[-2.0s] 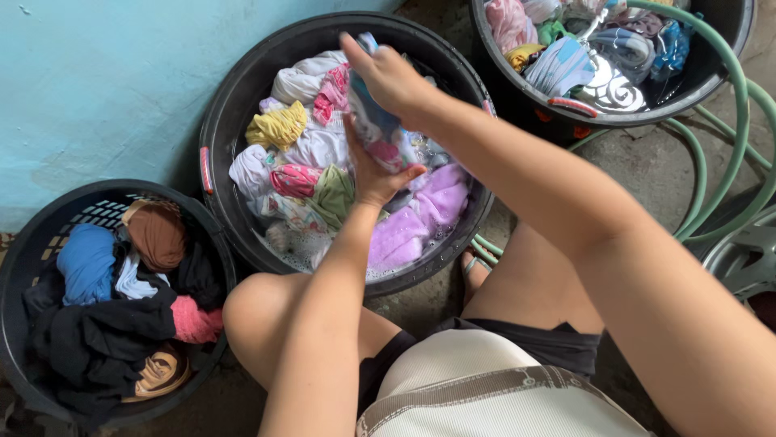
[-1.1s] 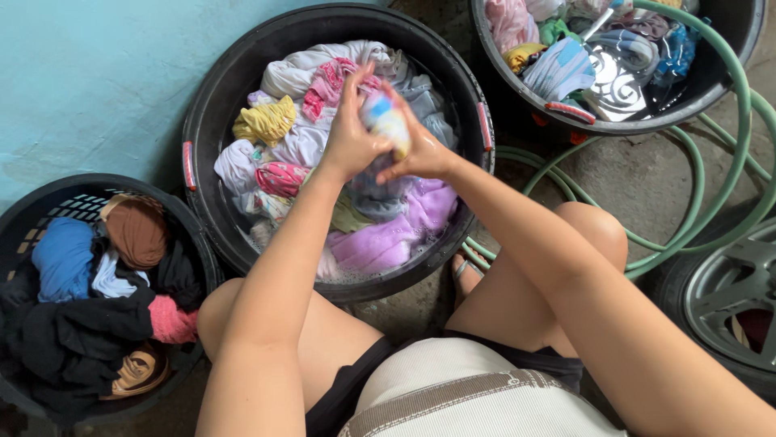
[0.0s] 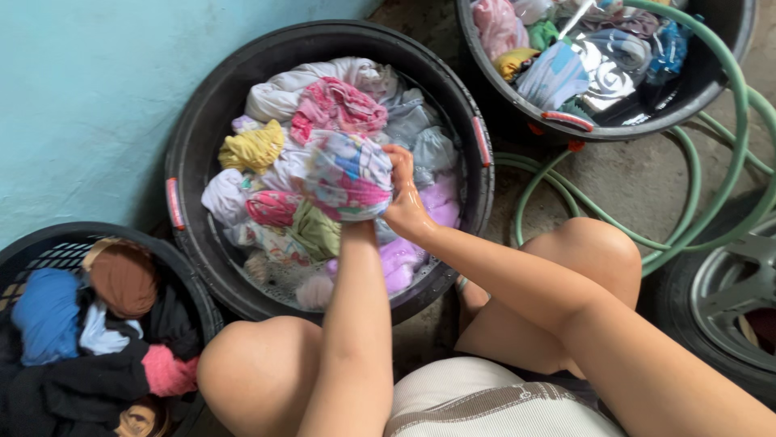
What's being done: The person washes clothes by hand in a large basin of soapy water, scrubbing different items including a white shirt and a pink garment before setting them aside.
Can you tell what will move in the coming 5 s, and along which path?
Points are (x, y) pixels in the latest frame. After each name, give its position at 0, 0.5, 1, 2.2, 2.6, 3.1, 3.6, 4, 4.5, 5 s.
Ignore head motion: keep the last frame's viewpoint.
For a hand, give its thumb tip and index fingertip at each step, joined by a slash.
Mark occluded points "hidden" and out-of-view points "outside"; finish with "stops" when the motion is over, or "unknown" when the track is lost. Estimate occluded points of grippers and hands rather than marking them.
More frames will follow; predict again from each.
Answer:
multicolored patterned garment: (349, 176) (372, 168) (362, 180) (501, 77) (507, 30) stops
pale shorts with purple waistband: (289, 168) (289, 168) (289, 168) (289, 168) (289, 168) (299, 164) (361, 177) (330, 152) (348, 145) (350, 167)
left hand: (308, 157)/(341, 128) (317, 158)/(347, 132) (359, 143)/(384, 156) (429, 57)/(442, 80) (461, 131)/(449, 124) (318, 197)/(304, 184) (381, 208)/(372, 194) (334, 159)/(312, 138) (313, 158)/(313, 146) (361, 213)/(356, 190)
right hand: (363, 190)/(379, 160) (411, 121)/(403, 132) (362, 216)/(370, 206) (532, 59)/(528, 78) (514, 54)/(521, 39) (317, 167)/(315, 140) (384, 191)/(378, 178) (330, 123)/(328, 89) (404, 84)/(408, 75) (369, 179)/(376, 145)

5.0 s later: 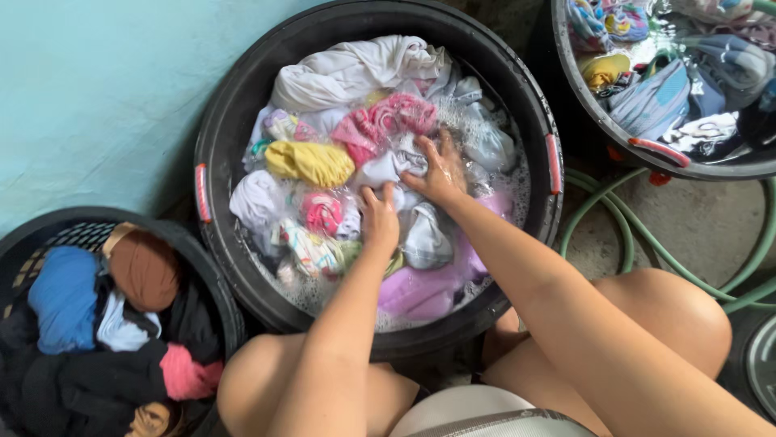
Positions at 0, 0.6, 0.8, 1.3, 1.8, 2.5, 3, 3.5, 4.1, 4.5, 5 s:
pale shorts with purple waistband: (390, 172) (386, 164) (374, 202) (391, 186) (364, 193) (402, 216) (398, 226) (403, 194) (407, 201) (399, 212) (409, 195)
left hand: (392, 212)/(389, 186) (384, 155)/(361, 125) (377, 167)/(372, 161) (355, 145)/(332, 129) (389, 184)/(376, 159) (315, 128)/(314, 118) (200, 56)/(215, 54) (384, 209)/(369, 156) (392, 204)/(389, 182) (342, 199)/(348, 188) (305, 105)/(247, 91)
right hand: (407, 179)/(419, 142) (412, 167)/(441, 151) (341, 222)/(352, 198) (428, 154)/(446, 155) (421, 174)/(417, 169) (523, 133)/(499, 120) (588, 6)/outside (440, 191)/(431, 158) (433, 197)/(426, 181) (465, 187)/(466, 178) unknown

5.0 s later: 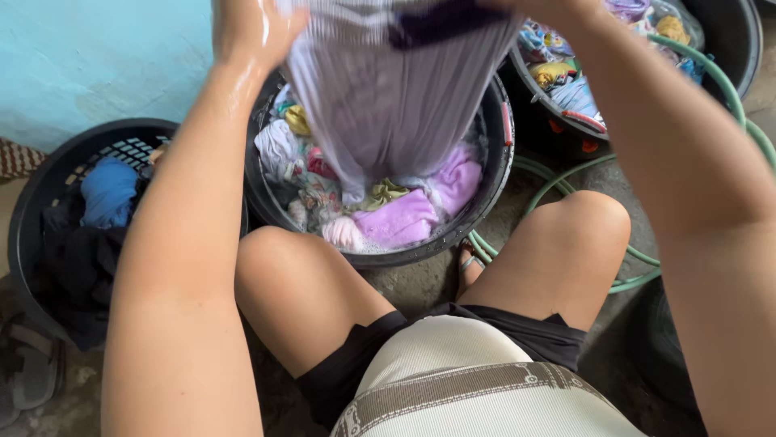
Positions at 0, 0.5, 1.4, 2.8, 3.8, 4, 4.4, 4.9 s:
pale shorts with purple waistband: (390, 85) (419, 94) (418, 66) (387, 111) (394, 188) (400, 192) (412, 170) (587, 44)
left hand: (320, 46)/(278, 33) (453, 44)/(428, 9) (389, 118)/(357, 76) (310, 87)/(337, 85) (413, 146)/(405, 154) (417, 151)/(404, 150) (396, 136)/(418, 157) (526, 62)/(525, 76)

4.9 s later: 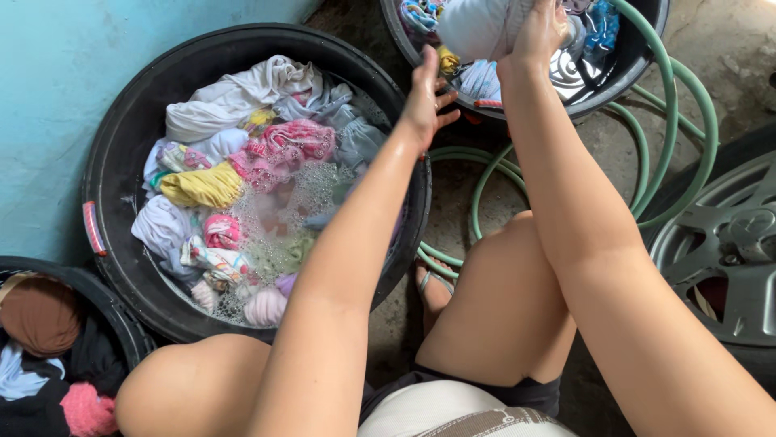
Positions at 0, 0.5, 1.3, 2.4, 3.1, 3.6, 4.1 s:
white shirt: (218, 146) (218, 146) (218, 146) (218, 146) (206, 176) (225, 170) (219, 179)
yellow garment: (202, 187) (202, 187) (202, 187) (299, 164) (304, 171) stops
left hand: (420, 60)/(429, 66) (333, 165)/(318, 153) (290, 217)/(281, 202) (251, 221)/(237, 207) (282, 202)/(255, 198) (219, 148)/(218, 141) (163, 154)/(148, 157)
right hand: outside (386, 64)/(383, 48) (311, 202)/(300, 178) (305, 196)/(293, 186) (318, 183)/(302, 171) (261, 173)/(248, 155) (299, 145)/(292, 118)

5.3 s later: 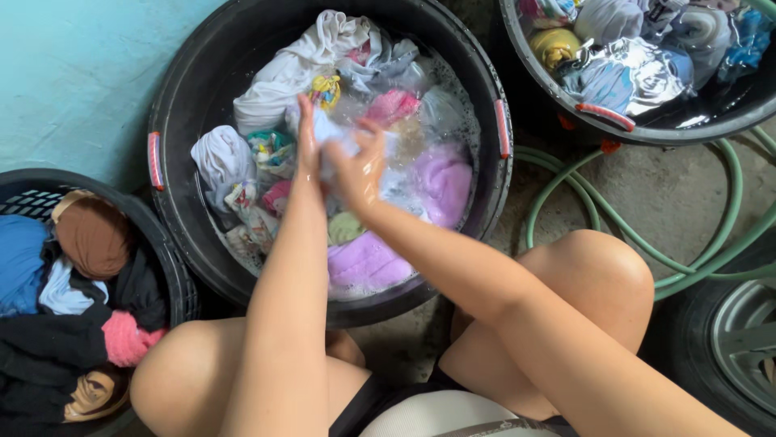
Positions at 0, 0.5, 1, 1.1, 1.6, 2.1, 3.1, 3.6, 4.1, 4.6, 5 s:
white shirt: (337, 140) (355, 164) (339, 156) (334, 157) (334, 139) (358, 174) (378, 198) (384, 186) (348, 178) (319, 141) (349, 134)
left hand: (303, 97)/(315, 110) (340, 148)/(313, 138) (304, 151)/(292, 144) (275, 134)/(266, 129) (242, 120)/(221, 115) (341, 202)/(327, 184) (355, 151)/(345, 145) (360, 146)/(344, 127) (302, 88)/(330, 82) outside (281, 154)/(264, 86)
right hand: (339, 143)/(359, 135) (360, 104)/(378, 115) (385, 133)/(385, 131) (406, 108)/(404, 110) (424, 70)/(430, 73) (381, 173)/(383, 160) (372, 158)/(391, 162) (389, 98)/(385, 100) (395, 48)/outside (403, 114)/(385, 110) (448, 99)/(415, 72)

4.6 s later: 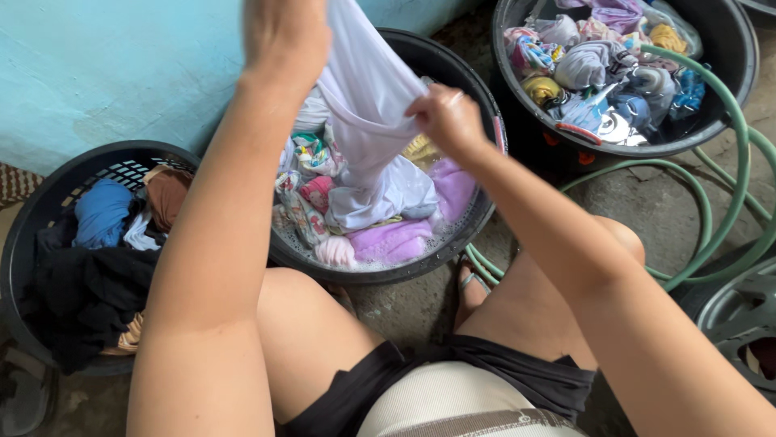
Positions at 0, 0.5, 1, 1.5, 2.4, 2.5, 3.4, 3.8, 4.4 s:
white shirt: (370, 115) (382, 133) (386, 170) (395, 173) (415, 135) (396, 159) (413, 130) (400, 173) (400, 85)
left hand: (311, 1)/(317, 3) (327, 144)/(324, 93) (381, 198)/(374, 177) (377, 202)/(385, 188) (421, 67)/(421, 51) (421, 99)/(423, 74) (392, 175)/(370, 147) (363, 200)/(352, 180) (374, 78)/(375, 20)
right hand: (426, 113)/(413, 108) (456, 116)/(433, 95) (406, 180)/(405, 168) (396, 187)/(403, 169) (408, 82)/(415, 55) (414, 128)/(414, 114) (442, 59)/(441, 80) (420, 136)/(426, 117) (379, 144)/(389, 107)

